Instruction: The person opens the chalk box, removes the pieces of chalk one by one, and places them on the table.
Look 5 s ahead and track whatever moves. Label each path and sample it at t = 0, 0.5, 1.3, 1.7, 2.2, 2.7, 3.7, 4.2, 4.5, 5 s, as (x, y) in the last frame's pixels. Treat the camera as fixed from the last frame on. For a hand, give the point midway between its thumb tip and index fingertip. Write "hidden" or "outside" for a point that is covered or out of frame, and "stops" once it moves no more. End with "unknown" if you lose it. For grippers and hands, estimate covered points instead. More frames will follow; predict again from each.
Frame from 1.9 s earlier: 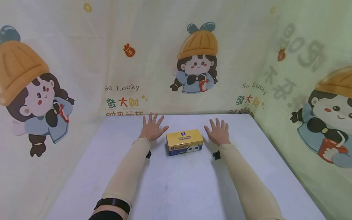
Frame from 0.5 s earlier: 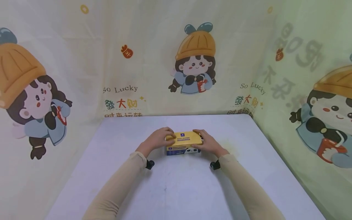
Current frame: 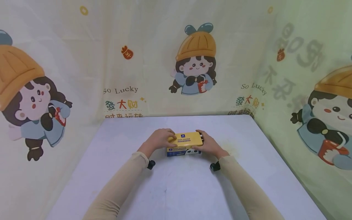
left hand: (176, 144) (177, 144) (180, 142) (170, 127) (171, 129) (174, 134) (169, 130) (165, 131) (168, 136) (177, 137)
right hand: (193, 139) (194, 140) (193, 141) (193, 141) (193, 141) (194, 141) (201, 131) (203, 137) (203, 137) (201, 140)

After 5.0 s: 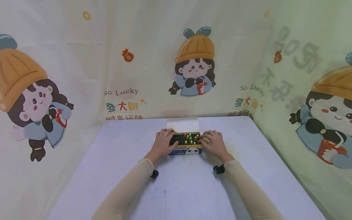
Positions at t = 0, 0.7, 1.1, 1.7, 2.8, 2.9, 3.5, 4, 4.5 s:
pink chalk stick: hidden hidden (198, 138) (198, 139) (199, 136) (199, 137) (200, 135) (209, 130) (223, 130)
right hand: (200, 141) (198, 144) (198, 143) (199, 140) (199, 138) (199, 139) (200, 134) (209, 126) (224, 128)

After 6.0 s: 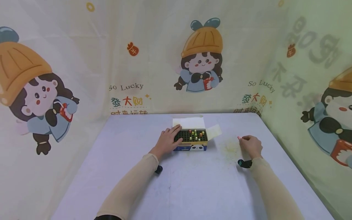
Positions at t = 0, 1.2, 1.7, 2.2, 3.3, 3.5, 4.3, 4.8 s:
orange chalk stick: hidden hidden (201, 135) (202, 135) (202, 131) (202, 132) (204, 130) (216, 123)
right hand: (244, 139) (212, 123) (202, 136) (201, 136) (202, 132) (201, 133) (206, 128) (218, 120)

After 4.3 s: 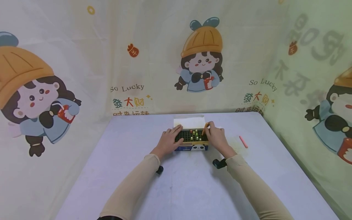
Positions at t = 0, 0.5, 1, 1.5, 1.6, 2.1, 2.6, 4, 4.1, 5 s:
orange chalk stick: (205, 130) (216, 123) (227, 121) (230, 131) (231, 132) (236, 138) (239, 138) (241, 142) stops
right hand: (207, 128) (218, 120) (226, 120) (231, 132) (233, 134) (239, 140) (243, 139) (219, 116) (213, 117) (203, 134)

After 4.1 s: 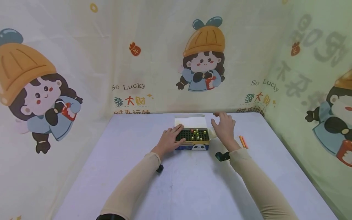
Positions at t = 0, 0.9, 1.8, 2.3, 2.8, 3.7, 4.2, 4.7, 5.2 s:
yellow chalk stick: (205, 132) (205, 131) (205, 128) (206, 129) (206, 126) (211, 121) (218, 122) (228, 125) (235, 134)
right hand: (214, 117) (204, 133) (204, 129) (205, 131) (206, 126) (211, 121) (219, 122) (229, 125) (238, 137)

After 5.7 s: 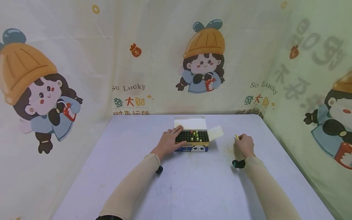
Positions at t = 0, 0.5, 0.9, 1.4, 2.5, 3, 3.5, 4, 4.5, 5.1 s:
yellow chalk stick: (237, 137) (238, 138) (238, 140) hidden (241, 146) stops
right hand: (240, 141) (241, 140) (240, 142) (240, 142) (199, 139) stops

